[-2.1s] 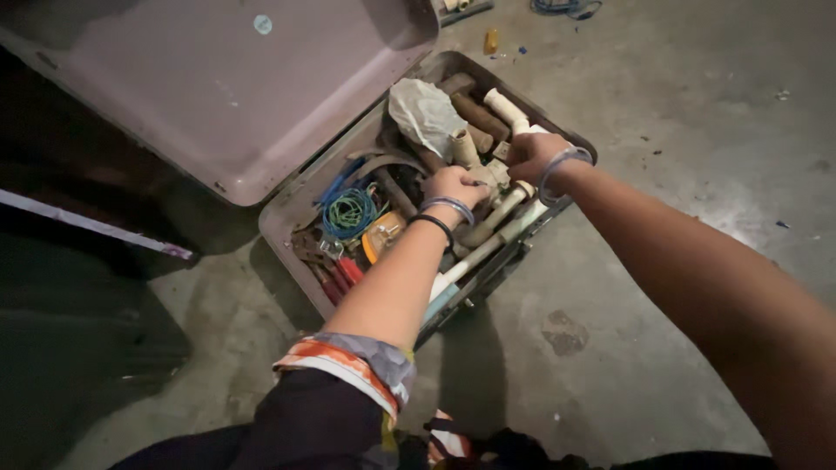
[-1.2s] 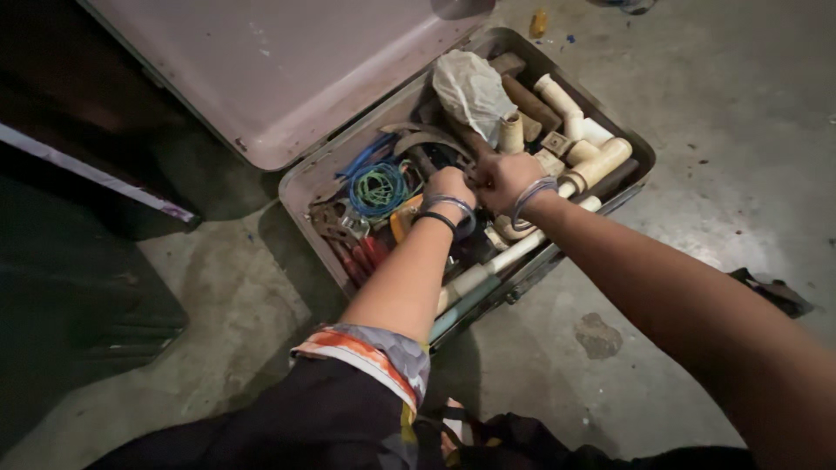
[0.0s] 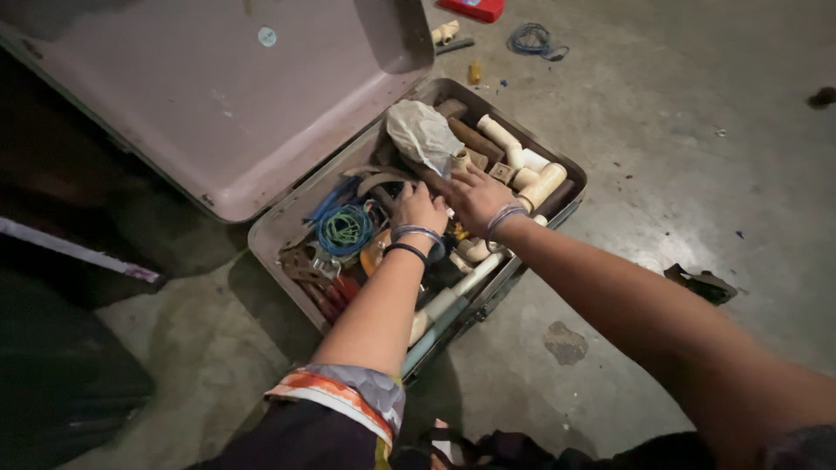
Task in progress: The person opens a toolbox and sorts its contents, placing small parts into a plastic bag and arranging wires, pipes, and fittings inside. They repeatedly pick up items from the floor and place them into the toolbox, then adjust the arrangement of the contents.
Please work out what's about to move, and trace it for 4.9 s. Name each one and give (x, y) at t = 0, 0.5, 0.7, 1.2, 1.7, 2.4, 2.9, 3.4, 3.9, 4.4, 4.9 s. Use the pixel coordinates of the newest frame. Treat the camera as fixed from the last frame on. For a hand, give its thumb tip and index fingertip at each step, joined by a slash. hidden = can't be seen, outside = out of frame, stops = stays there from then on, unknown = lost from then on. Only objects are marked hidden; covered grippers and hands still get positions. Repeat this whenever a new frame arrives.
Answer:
small black round cap: (823, 97) (823, 97) (823, 97) (823, 97) (823, 97) (823, 97) (823, 97) (735, 94) (710, 93) (642, 26) (498, 80)
left hand: (441, 199)/(422, 183) (443, 141)/(411, 127) (429, 119)/(397, 108) (427, 89)/(398, 72) (565, 95)/(541, 69) (743, 106)/(718, 75) (803, 118)/(777, 88) (754, 134)/(727, 108) (708, 109)/(682, 94) (609, 95)/(602, 76) (446, 132)/(444, 121)
right hand: (452, 203)/(443, 180) (450, 166)/(443, 128) (426, 125)/(423, 92) (433, 94)/(414, 66) (571, 99)/(554, 71) (751, 112)/(756, 64) (800, 125)/outside (794, 118)/(803, 104) (711, 104)/(707, 78) (647, 41)/(646, 17) (513, 93)/(501, 71)

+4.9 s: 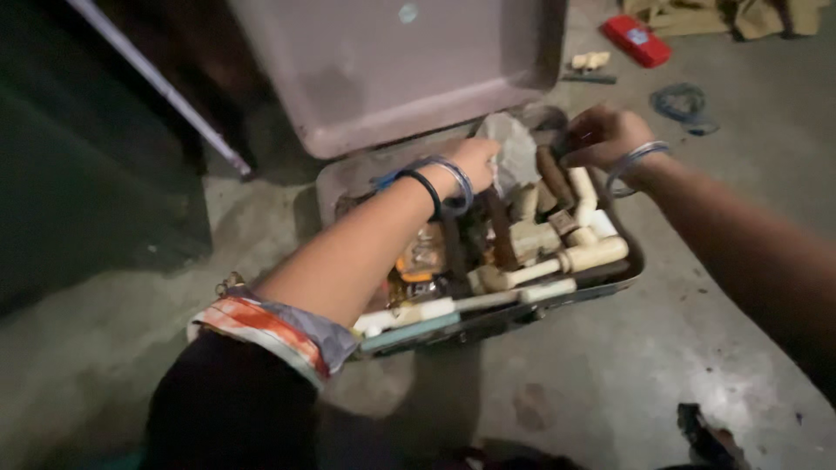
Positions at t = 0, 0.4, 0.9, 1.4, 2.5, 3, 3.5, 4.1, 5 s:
small black round cap: (563, 142) (471, 204) (423, 233) hidden hidden hidden hidden hidden hidden
coil of dark blue wire: (681, 103) (681, 103) (681, 103) (681, 103) (681, 103) (681, 103) (654, 166) (672, 163) (443, 176)
left hand: (489, 167)/(497, 156) (407, 210)/(409, 208) (370, 224)/(375, 214) (378, 209)/(380, 186) (675, 219)/(659, 181) (641, 201)/(636, 205) (653, 226)/(636, 204) (641, 199)/(626, 173) (423, 161)/(426, 171)
right hand: (570, 162)/(573, 134) (446, 227)/(448, 206) (388, 246)/(392, 225) (394, 215)/(393, 198) (687, 217)/(710, 192) (664, 174)/(682, 123) (668, 181)/(665, 182) (689, 170)/(688, 169) (476, 172)/(476, 154)

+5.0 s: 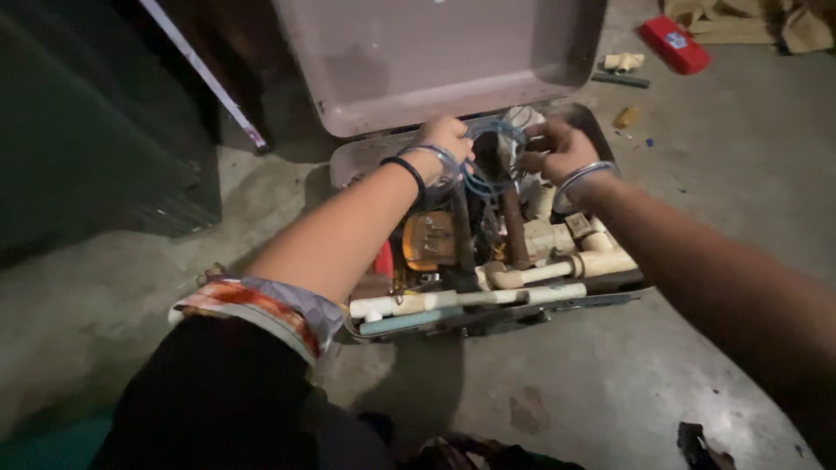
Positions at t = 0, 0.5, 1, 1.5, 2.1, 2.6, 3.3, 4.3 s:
coil of dark blue wire: (486, 159) (437, 211) (435, 213) stops
cream plastic valve fitting: (623, 61) (623, 61) (623, 61) (623, 61) (623, 61) (623, 61) (614, 92) (663, 197)
short dark grey rod: (620, 80) (620, 80) (620, 80) (620, 80) (620, 80) (620, 80) (614, 104) hidden
left hand: (467, 142)/(470, 152) (423, 209)/(416, 211) (547, 171)/(529, 141) (708, 245)/(683, 205) (693, 240)/(659, 193) (686, 154)/(653, 131) (671, 158)/(644, 132) (682, 221)/(670, 206)
right hand: (522, 158)/(524, 139) (471, 206)/(473, 180) (565, 171)/(559, 149) (770, 210)/(766, 189) (697, 245)/(709, 222) (694, 145)/(715, 121) (626, 117)/(622, 69) (698, 231)/(674, 190)

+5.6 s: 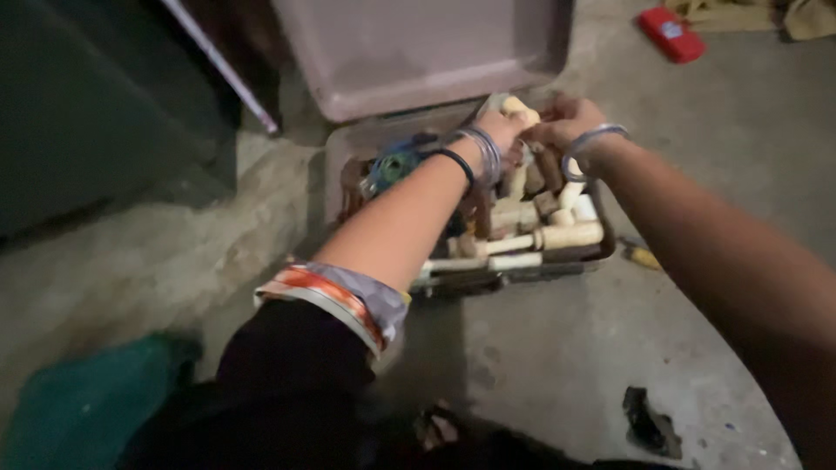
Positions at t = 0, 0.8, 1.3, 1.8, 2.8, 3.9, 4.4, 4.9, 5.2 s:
cream plastic valve fitting: (520, 112) (408, 158) (376, 201) (380, 220) (383, 223) hidden hidden (394, 231) (394, 231)
left hand: (525, 115)/(521, 137) (406, 148)/(401, 149) (370, 192)/(368, 191) (367, 219)/(361, 207) (364, 225)/(367, 215) (374, 222)/(379, 214) (405, 204)/(407, 187) (554, 191)/(552, 159) (616, 222)/(620, 192)
right hand: (529, 134)/(538, 115) (401, 182)/(402, 154) (378, 200)/(372, 184) (380, 214)/(380, 205) (390, 220)/(390, 214) (394, 229)/(383, 215) (424, 214)/(414, 180) (576, 185)/(571, 161) (655, 214)/(657, 201)

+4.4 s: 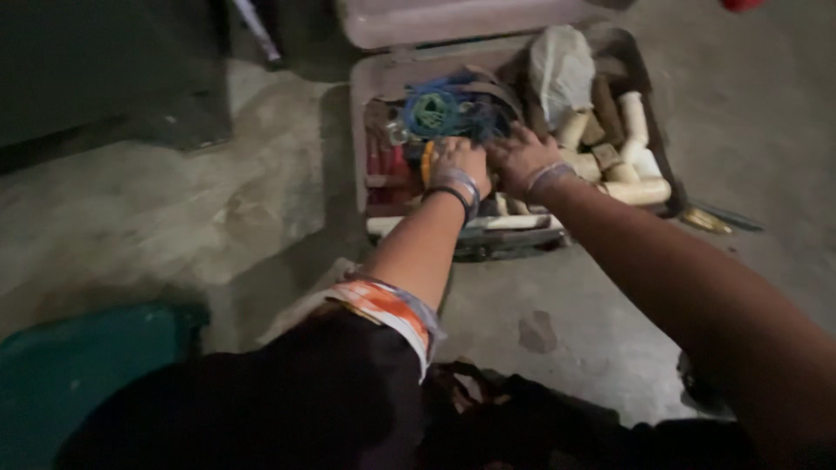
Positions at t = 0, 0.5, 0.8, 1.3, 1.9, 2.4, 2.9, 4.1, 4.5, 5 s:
yellow-handled screwdriver: (704, 219) (704, 219) (704, 219) (704, 219) (697, 219) (675, 132) (546, 126) (468, 194) (474, 197) (482, 201)
left hand: (480, 174)/(477, 152) (667, 162)/(663, 124) (735, 199)/(735, 164) (729, 224)/(738, 189) (709, 217)/(712, 175) (652, 186)/(650, 138) (525, 133)/(512, 106) (450, 216)/(459, 185) (498, 189)/(501, 145) (707, 165)/(715, 117)
right hand: (500, 185)/(487, 144) (685, 155)/(678, 126) (754, 188)/(752, 172) (725, 242)/(728, 221) (711, 222)/(728, 201) (682, 146)/(701, 115) (549, 141)/(553, 108) (464, 207)/(466, 186) (514, 193)/(503, 161) (713, 152)/(715, 122)

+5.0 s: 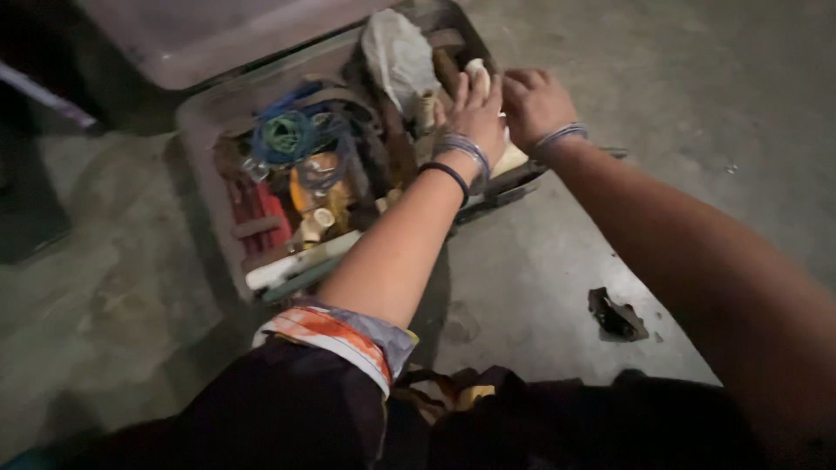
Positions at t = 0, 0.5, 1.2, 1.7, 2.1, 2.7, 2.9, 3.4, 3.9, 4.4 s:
short dark grey rod: (607, 151) (584, 150) (545, 101) (372, 151) (361, 171) (358, 179) stops
left hand: (502, 122)/(495, 75) (575, 179)/(582, 144) (520, 144)/(506, 101) (343, 125)/(333, 106) (338, 130)/(339, 143) (555, 181)/(562, 147) (552, 234)/(549, 189) (553, 208)/(545, 167) (562, 208)/(557, 207) (556, 205)/(551, 204)
right hand: (509, 107)/(501, 79) (587, 173)/(589, 139) (543, 114)/(552, 107) (379, 150)/(388, 140) (350, 161)/(363, 151) (559, 151)/(570, 129) (585, 192)/(592, 175) (570, 186)/(568, 179) (582, 180)/(573, 174) (567, 192)/(561, 185)

